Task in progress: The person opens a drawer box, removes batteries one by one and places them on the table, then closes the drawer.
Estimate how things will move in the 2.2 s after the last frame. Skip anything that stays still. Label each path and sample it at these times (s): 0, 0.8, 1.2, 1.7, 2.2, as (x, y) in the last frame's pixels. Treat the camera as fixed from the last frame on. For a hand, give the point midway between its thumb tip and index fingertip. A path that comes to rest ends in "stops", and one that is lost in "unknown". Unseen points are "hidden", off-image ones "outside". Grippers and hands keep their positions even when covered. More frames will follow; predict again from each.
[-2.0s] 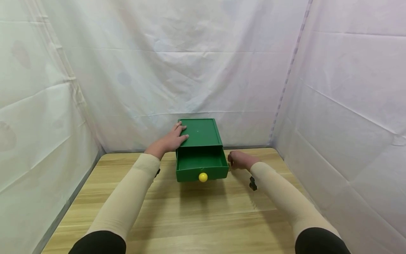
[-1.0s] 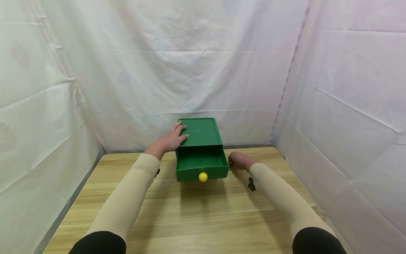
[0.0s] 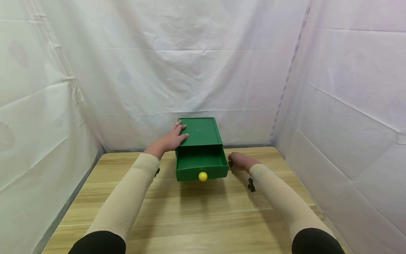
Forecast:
right hand: (231, 167) (227, 153) (228, 145) (214, 165) (204, 180)

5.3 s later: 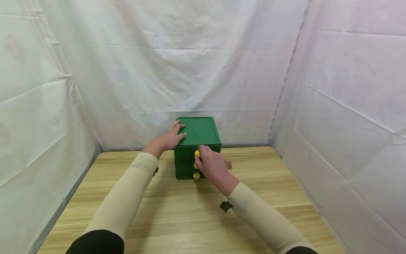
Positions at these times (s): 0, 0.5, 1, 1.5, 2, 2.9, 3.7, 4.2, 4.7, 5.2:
green drawer with yellow knob: (193, 164) (193, 164) (193, 164) (193, 164) (193, 164) (197, 163) (197, 165) (198, 167) (198, 170) (199, 173)
right hand: (197, 156) (197, 155) (197, 154) (199, 161) (196, 172) (196, 167) (196, 169) (196, 173) (196, 177) (196, 181)

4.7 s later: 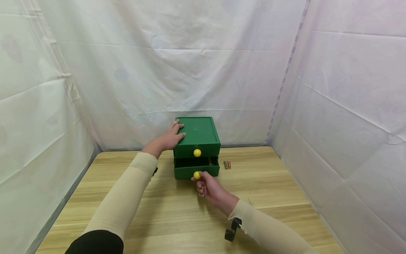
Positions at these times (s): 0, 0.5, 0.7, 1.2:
right hand: (195, 177) (195, 181) (195, 182) (195, 185)

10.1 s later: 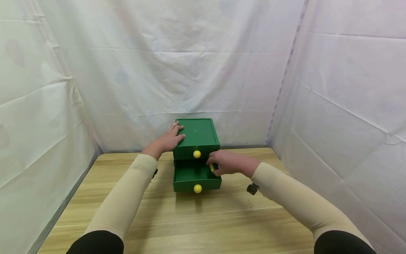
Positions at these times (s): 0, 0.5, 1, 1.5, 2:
yellow battery: (212, 167) (216, 163) (220, 158) (227, 152) (230, 145)
right hand: (210, 171) (213, 167) (218, 162) (224, 154) (228, 147)

